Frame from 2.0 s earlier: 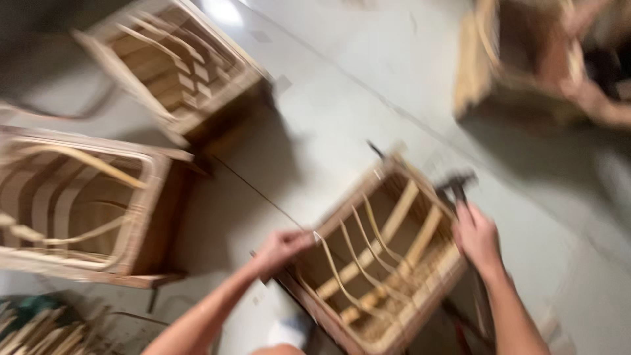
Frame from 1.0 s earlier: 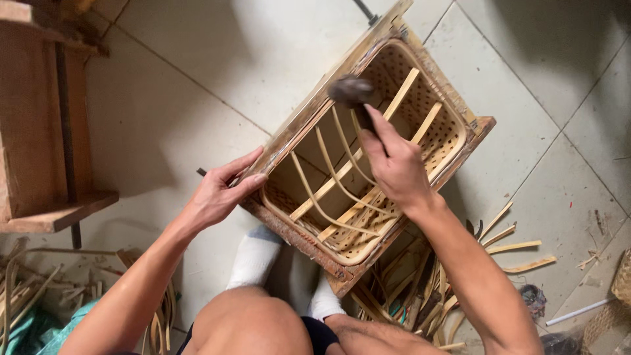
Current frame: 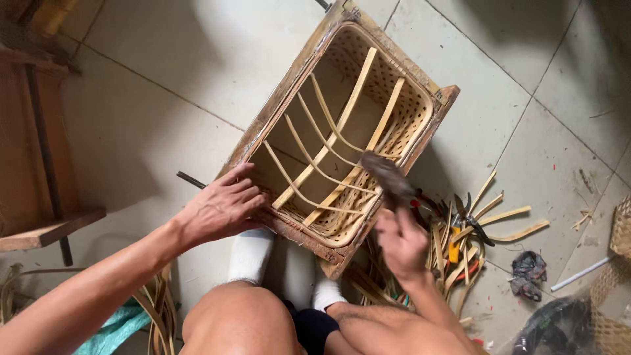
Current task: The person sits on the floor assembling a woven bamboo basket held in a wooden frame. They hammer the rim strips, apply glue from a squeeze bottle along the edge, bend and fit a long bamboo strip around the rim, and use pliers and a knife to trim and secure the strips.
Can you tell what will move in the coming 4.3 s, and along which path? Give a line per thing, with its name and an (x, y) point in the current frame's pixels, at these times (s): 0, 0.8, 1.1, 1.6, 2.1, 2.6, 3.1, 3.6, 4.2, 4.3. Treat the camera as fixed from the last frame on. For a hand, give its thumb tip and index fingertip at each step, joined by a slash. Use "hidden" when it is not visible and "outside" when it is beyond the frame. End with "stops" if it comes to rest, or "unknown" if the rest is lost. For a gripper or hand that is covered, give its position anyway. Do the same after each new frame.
woven bamboo basket in wooden frame: (337, 140) (281, 137) (288, 144) (292, 132) (300, 131) (292, 124) stops
dark metal hammer: (396, 202) (369, 227) (363, 222) (363, 222) (363, 222) hidden hidden hidden hidden hidden
red-and-black handled pliers: (426, 204) (426, 204) (426, 204) (418, 189) (434, 183) (227, 183) (219, 177) (207, 222) (183, 228) (182, 230)
left hand: (259, 224)/(265, 196) (244, 254)/(244, 227) (241, 254)/(227, 229) (199, 197)/(191, 176) (211, 190)/(207, 164) (221, 192)/(213, 163) (224, 192)/(217, 163) (219, 210)/(210, 175) (223, 205)/(213, 176) (223, 206)/(213, 177)
right hand: (385, 215)/(380, 202) (359, 229)/(369, 211) (419, 241)/(422, 230) (406, 195)/(421, 187) (436, 175)/(426, 188) (300, 203)/(289, 179) (301, 196)/(304, 192) (296, 235)/(289, 222) (281, 235)/(295, 230) (279, 236)/(293, 231)

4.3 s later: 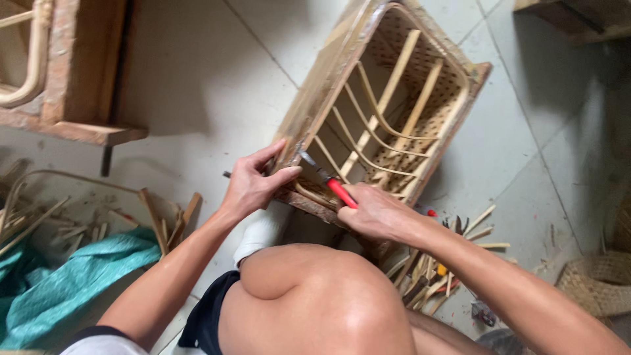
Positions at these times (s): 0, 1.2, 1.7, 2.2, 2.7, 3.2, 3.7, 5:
woven bamboo basket in wooden frame: (380, 118) (364, 119) (369, 124) (373, 120) (370, 130) (367, 130) (366, 130) (370, 125)
red-and-black handled pliers: (331, 182) (400, 54) (417, 80) (406, 77) (428, 104) (451, 127) (444, 117) (440, 137)
left hand: (295, 172)/(284, 142) (368, 44)/(359, 20) (381, 38)/outside (374, 21)/outside (401, 14)/(411, 10) (397, 4)/(398, 13) (388, 10)/(392, 13) (415, 55)/(457, 48)
right hand: (347, 212)/(356, 211) (407, 86)/(406, 94) (419, 98)/(393, 94) (404, 88)/(390, 92) (426, 122)/(405, 117) (446, 140)/(423, 130) (443, 133)/(423, 126) (491, 88)/(487, 84)

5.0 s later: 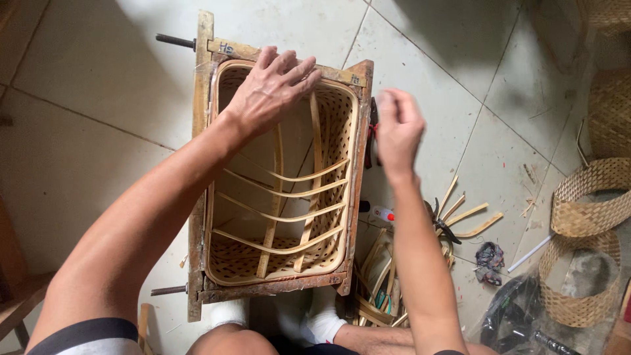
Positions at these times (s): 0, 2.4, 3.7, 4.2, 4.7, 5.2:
woven bamboo basket in wooden frame: (281, 170) (280, 180) (288, 164) (296, 153) (289, 152) (289, 161)
dark metal hammer: (363, 207) (363, 207) (369, 277) (274, 287) (294, 216) (390, 224)
left hand: (295, 83)/(333, 60) (238, 127)/(258, 112) (196, 242)/(181, 217) (177, 240)/(191, 214) (206, 239)/(196, 216) (253, 280)/(255, 248)
right hand: (382, 90)/(379, 84) (334, 145)/(336, 117) (364, 281)/(360, 260) (275, 288)/(260, 265) (295, 213)/(290, 188) (383, 215)/(376, 207)

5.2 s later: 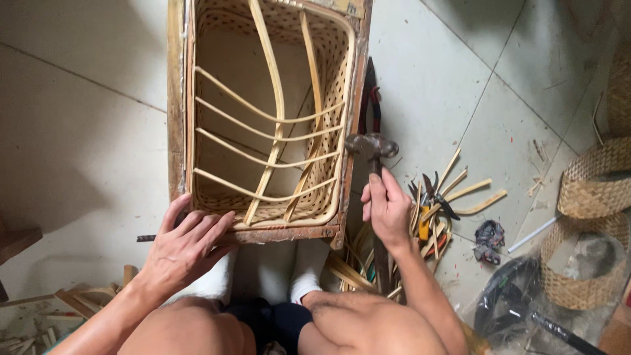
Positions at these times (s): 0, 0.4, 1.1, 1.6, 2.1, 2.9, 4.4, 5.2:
dark metal hammer: (377, 187) (379, 198) (391, 116) (358, 178) (360, 145) stops
small glue bottle with red cap: (376, 186) (376, 186) (376, 186) (376, 186) (379, 189) (292, 5) outside (316, 1)
left hand: (231, 243)/(232, 209) (226, 245)/(230, 211) (228, 245)/(228, 212) (188, 231)/(156, 201) (135, 122)/(107, 92) (217, 32)/outside (216, 29)/outside (207, 31)/outside
right hand: (373, 181)/(366, 174) (374, 182)/(375, 169) (379, 115)/(378, 99) (340, 178)/(354, 163) (371, 183)/(390, 176) (302, 37)/outside (307, 16)/outside (334, 22)/outside

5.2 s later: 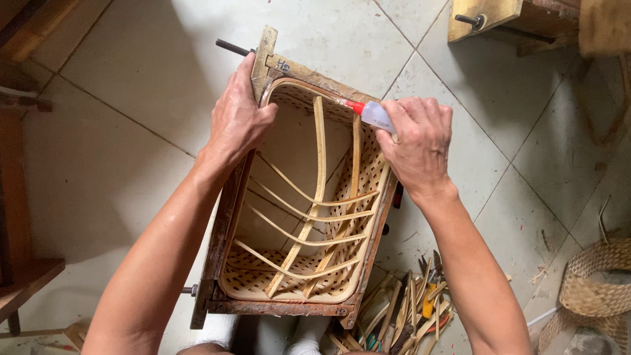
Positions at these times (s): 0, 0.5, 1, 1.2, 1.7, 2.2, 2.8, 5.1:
small glue bottle with red cap: (374, 114) (400, 127) (401, 127) (420, 136) (410, 135) (429, 157) (390, 203) (358, 303)
left hand: (266, 108)/(246, 54) (265, 105)/(245, 50) (261, 106)/(244, 50) (259, 106)/(246, 51) (261, 105)/(247, 48) (255, 105)/(243, 50) (248, 103)/(241, 54) unknown
right hand: (383, 126)/(384, 106) (400, 138)/(409, 118) (409, 137)/(413, 119) (415, 143)/(427, 129) (414, 144)/(421, 128) (420, 167)/(436, 153) (395, 204)/(381, 207) (361, 304)/(351, 307)

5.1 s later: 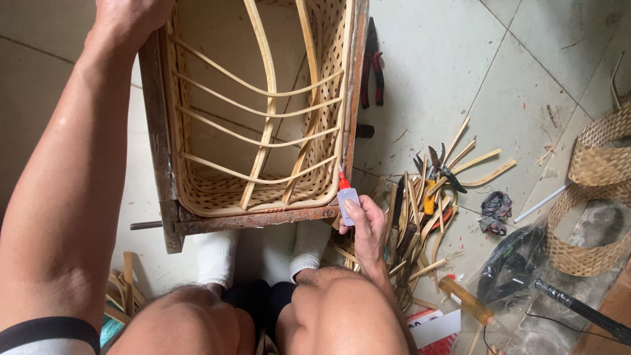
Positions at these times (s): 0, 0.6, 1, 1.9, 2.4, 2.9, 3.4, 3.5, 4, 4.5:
woven bamboo basket in wooden frame: hidden (256, 95) (256, 97) (263, 93) (266, 87) (265, 83) (259, 78) (258, 75) (263, 82) (256, 69)
small glue bottle with red cap: (348, 202) (350, 232) (345, 213) (324, 209) (307, 207) (285, 209) (270, 211) (265, 211) (264, 148) (192, 130)
right hand: (352, 203)/(345, 211) (344, 241)/(353, 221) (351, 224)/(352, 199) (335, 221)/(331, 197) (318, 218)/(311, 194) (296, 217)/(288, 196) (279, 220)/(270, 198) (277, 220)/(266, 198) (281, 154)/(260, 132) (209, 117)/(174, 107)

